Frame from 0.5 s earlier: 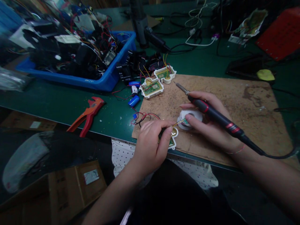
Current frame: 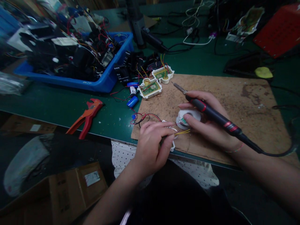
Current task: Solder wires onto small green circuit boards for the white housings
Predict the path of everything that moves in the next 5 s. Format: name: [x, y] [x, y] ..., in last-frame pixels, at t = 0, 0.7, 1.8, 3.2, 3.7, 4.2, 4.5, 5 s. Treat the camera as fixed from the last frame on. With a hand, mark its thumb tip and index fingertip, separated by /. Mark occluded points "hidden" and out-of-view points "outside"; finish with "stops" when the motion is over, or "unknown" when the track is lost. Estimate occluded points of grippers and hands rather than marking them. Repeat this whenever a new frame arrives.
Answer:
black and red soldering iron: [213, 114] [214, 113] [217, 109] [240, 105] [235, 107] [234, 107] [234, 106] [239, 105]
left hand: [171, 136]/[174, 135] [177, 128]/[177, 129] [182, 126]/[182, 129] stops
right hand: [185, 119]/[188, 95] [184, 118]/[189, 93] [185, 117]/[195, 87] [234, 94]/[233, 104] [228, 96]/[227, 105] [228, 97]/[227, 106] [226, 98]/[227, 105] [235, 95]/[233, 103]

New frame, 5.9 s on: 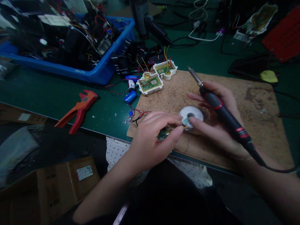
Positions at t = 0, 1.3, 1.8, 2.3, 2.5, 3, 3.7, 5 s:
black and red soldering iron: [221, 111] [216, 116] [209, 114] [202, 110] [203, 111] [214, 112] [222, 117] [220, 111]
left hand: [181, 130]/[183, 127] [166, 148]/[167, 149] [168, 152]/[171, 158] [171, 162]/[173, 161] [174, 167]/[174, 160] [178, 140]/[184, 129] [179, 139]/[183, 132] [180, 126]/[181, 130]
right hand: [189, 123]/[206, 85] [186, 127]/[199, 91] [185, 127]/[196, 91] [184, 128]/[196, 91] [185, 129]/[196, 91] [186, 125]/[198, 90] [189, 124]/[200, 92] [188, 122]/[200, 89]

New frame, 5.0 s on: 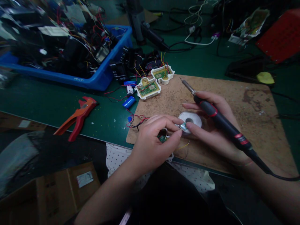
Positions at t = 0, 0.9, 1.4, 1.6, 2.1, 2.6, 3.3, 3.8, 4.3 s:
black and red soldering iron: [217, 117] [219, 118] [260, 95] [257, 103] [241, 117] [237, 118] [236, 118] [236, 118] [248, 102]
right hand: [186, 127]/[197, 95] [186, 130]/[198, 95] outside/[253, 85] [278, 94]/[255, 98] [235, 104]/[235, 114] [229, 105]/[231, 115] [227, 105]/[230, 115] [229, 105]/[232, 115] [279, 96]/[251, 94]

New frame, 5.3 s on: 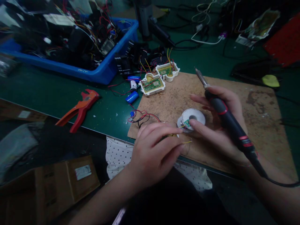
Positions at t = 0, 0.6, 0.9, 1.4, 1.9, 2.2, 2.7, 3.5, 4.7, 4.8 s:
black and red soldering iron: [226, 116] [226, 117] [225, 117] [226, 117] [226, 117] [227, 117] [234, 118] [246, 119] [241, 118] [240, 118]
left hand: [180, 147]/[181, 141] [172, 151]/[174, 151] [170, 145]/[171, 144] [182, 127]/[181, 129] [182, 128]/[183, 130] [181, 128]/[183, 130] [179, 127]/[180, 130] stops

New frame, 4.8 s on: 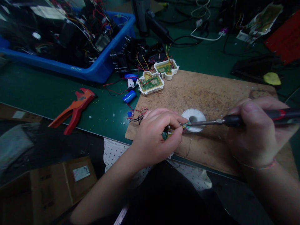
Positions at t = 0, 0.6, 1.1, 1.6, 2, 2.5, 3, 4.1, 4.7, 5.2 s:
black and red soldering iron: [245, 119] [247, 120] [244, 120] [245, 121] [248, 121] [274, 112] hidden outside stops
small green circuit board: [187, 125] [188, 126] [188, 125] [188, 125] [188, 126] [189, 125] [188, 126] [193, 125] [190, 96] [188, 80]
white housing with board and wires: [165, 134] [165, 134] [165, 134] [165, 134] [165, 134] [165, 134] [164, 136] [168, 138] [168, 117] [168, 105]
right hand: [243, 105]/[236, 115] [246, 106]/[239, 114] [244, 105]/[237, 116] [245, 107]/[236, 116] [250, 110]/[243, 117] outside/[285, 113] unknown

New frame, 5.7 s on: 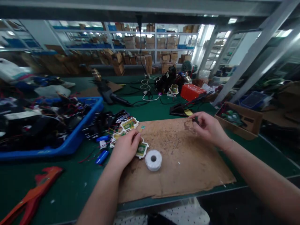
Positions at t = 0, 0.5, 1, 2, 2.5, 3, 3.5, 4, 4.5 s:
small green circuit board: [143, 128] [139, 131] [142, 131] [144, 134] [145, 135] [147, 136] stops
small black component: [195, 119] [155, 133] [159, 131] [155, 129] [156, 132] [152, 134] [151, 136] stops
left hand: [140, 134]/[141, 138] [134, 139]/[135, 140] [140, 139]/[142, 141] [142, 138]/[143, 143] [142, 139]/[143, 143] stops
right hand: [192, 124]/[200, 124] [148, 138]/[152, 130] [152, 134]/[152, 124] [154, 130]/[152, 130] [157, 132]/[153, 135] [152, 139]/[149, 134] [150, 142]/[147, 136] stops

